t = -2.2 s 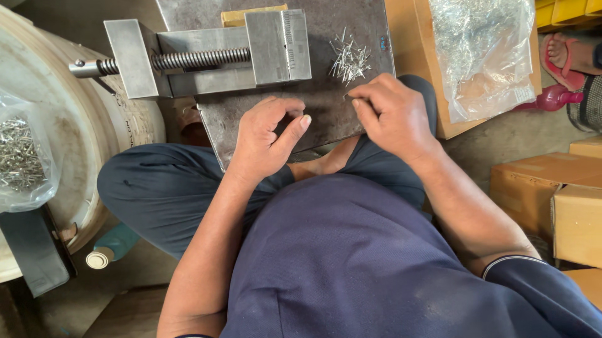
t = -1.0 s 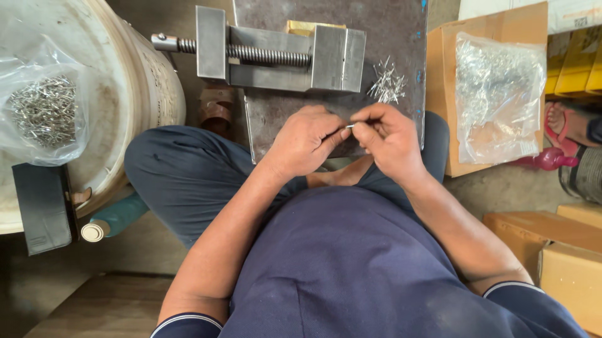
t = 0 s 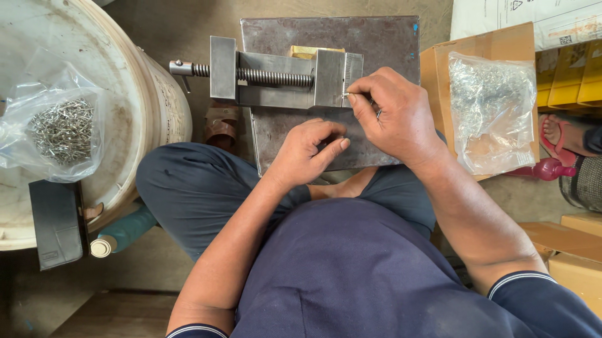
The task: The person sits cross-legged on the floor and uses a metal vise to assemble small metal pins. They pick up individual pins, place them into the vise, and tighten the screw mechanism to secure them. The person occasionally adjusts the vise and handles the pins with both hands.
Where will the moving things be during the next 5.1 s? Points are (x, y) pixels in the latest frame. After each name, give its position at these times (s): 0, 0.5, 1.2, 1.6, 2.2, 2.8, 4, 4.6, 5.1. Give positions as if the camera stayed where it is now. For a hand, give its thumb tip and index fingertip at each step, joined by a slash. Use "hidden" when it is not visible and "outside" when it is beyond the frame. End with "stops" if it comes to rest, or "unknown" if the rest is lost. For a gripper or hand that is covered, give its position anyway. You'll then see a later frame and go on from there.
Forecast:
small metal pin: hidden hidden hidden (369, 121) (370, 124) (347, 137) (349, 95) hidden hidden
right hand: (352, 94)/(353, 89) (404, 106)/(404, 99) (367, 117)/(374, 96) (374, 140)/(375, 123) (372, 133)/(375, 130) (354, 139)/(353, 134) (354, 96)/(358, 94) (382, 131)/(383, 126) (366, 130)/(370, 126)

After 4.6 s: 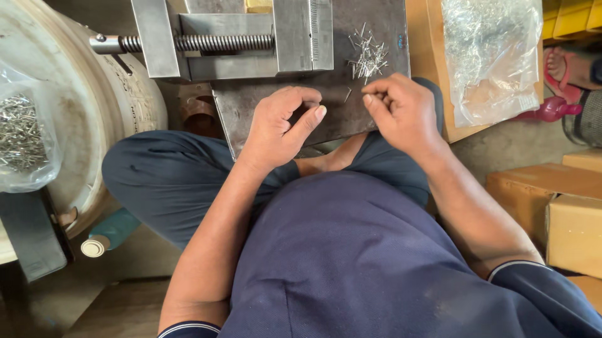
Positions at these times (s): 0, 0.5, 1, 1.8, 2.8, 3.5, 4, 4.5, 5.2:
small metal pin: (348, 95) (346, 99) (328, 110) (316, 64) hidden hidden hidden hidden hidden
left hand: (321, 111)/(317, 101) (323, 113)/(318, 106) (333, 118)/(325, 117) (324, 111)/(320, 85) (322, 112)/(317, 90) (328, 113)/(323, 97) stops
right hand: (368, 95)/(369, 88) (350, 96)/(353, 90) (337, 104)/(341, 101) (325, 64)/(331, 59) (377, 60)/(379, 51) (355, 84)/(360, 58) (365, 99)/(363, 81) (357, 88)/(356, 79) (370, 96)/(369, 90)

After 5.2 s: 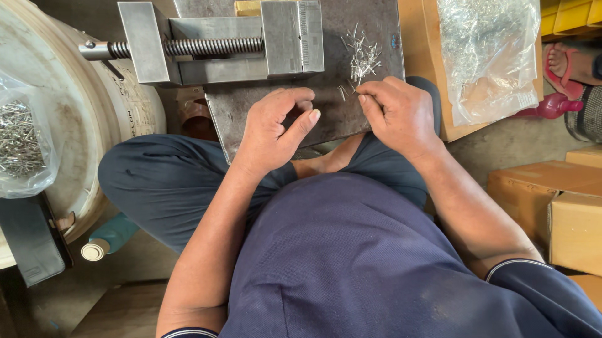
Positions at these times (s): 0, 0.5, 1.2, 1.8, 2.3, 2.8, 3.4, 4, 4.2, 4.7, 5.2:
small metal pin: (353, 86) (355, 88) (316, 111) (304, 64) (304, 65) hidden hidden hidden hidden hidden hidden
small metal pin: (341, 94) (341, 94) (341, 94) (341, 94) (341, 94) (341, 94) (343, 96) (334, 102) (321, 104) (319, 92) (305, 72)
left hand: (316, 115)/(311, 98) (317, 116)/(313, 99) (315, 119)/(314, 117) (316, 118)/(312, 99) (317, 118)/(313, 99) (314, 119)/(310, 100) (316, 118)/(312, 101) (326, 123)/(318, 107) (323, 117)/(320, 112) (319, 115)/(313, 88) (319, 116)/(311, 81)
right hand: (362, 96)/(362, 90) (359, 95)/(362, 94) (326, 111)/(326, 104) (314, 63)/(316, 60) (313, 65)/(314, 60) (358, 84)/(359, 76) (345, 90)/(346, 85) (337, 94)/(341, 91) (330, 99)/(330, 94) (329, 90)/(333, 86) (315, 69)/(316, 66)

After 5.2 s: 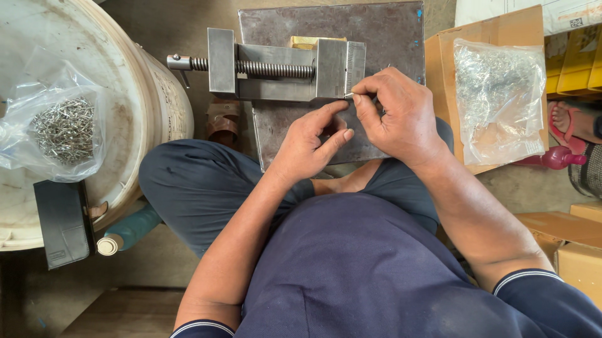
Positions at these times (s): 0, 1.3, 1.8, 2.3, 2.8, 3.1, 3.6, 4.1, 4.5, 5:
small metal pin: hidden hidden (372, 122) (351, 134) (350, 128) (352, 110) (347, 94) hidden hidden hidden
left hand: (350, 134)/(347, 104) (347, 136)/(345, 122) (349, 137)/(346, 121) (351, 139)/(344, 140) (347, 134)/(340, 133) (346, 126)/(342, 105) (348, 134)/(344, 105) (347, 131)/(342, 102) (346, 131)/(343, 115) (258, 133)/(260, 129)
right hand: (356, 94)/(359, 91) (369, 115)/(374, 112) (377, 112)/(383, 117) (360, 126)/(364, 126) (356, 131)/(357, 125) (361, 113)/(368, 110) (352, 95)/(360, 90) (364, 96)/(366, 88) (376, 126)/(377, 119) (372, 126)/(376, 125)

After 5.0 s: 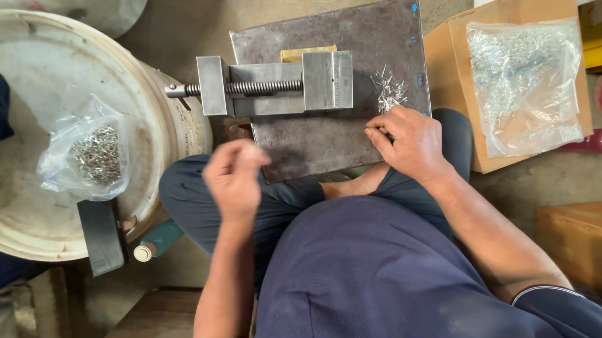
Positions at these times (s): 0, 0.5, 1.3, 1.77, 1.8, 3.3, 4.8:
small metal pin: hidden hidden (369, 132) hidden hidden (362, 142) (348, 134)
left hand: (253, 149)/(255, 145) (224, 149)/(230, 150) (346, 140)/(343, 124) (343, 140)/(339, 126) (343, 140)/(339, 126) (342, 143)/(345, 125) (341, 151)/(342, 134)
right hand: (368, 130)/(373, 129) (372, 129)/(371, 122) (373, 129)/(375, 125) (367, 132)/(375, 128) (367, 132)/(374, 129) (367, 142)/(380, 115) (357, 134)/(365, 114)

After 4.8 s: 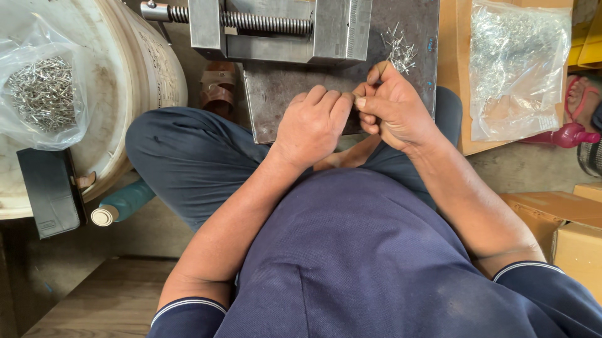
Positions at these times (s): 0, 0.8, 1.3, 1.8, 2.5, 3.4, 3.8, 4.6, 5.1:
small metal pin: (355, 99) (348, 90) (348, 90) (347, 100) (345, 91) (340, 65) (342, 65) hidden hidden
left hand: (342, 117)/(346, 98) (331, 96)/(328, 92) (324, 89)/(317, 81) (339, 113)/(341, 94) (344, 101)/(347, 106) (342, 71)/(329, 90) (341, 71)/(329, 88) (339, 72)/(330, 81) (265, 95)/(272, 101)
right hand: (360, 102)/(371, 80) (376, 88)/(374, 80) (347, 94)/(359, 84) (350, 103)/(355, 106) (354, 91)/(360, 87) (348, 67)/(351, 61) (347, 70)/(351, 53) (352, 73)/(356, 42) (373, 89)/(384, 61)

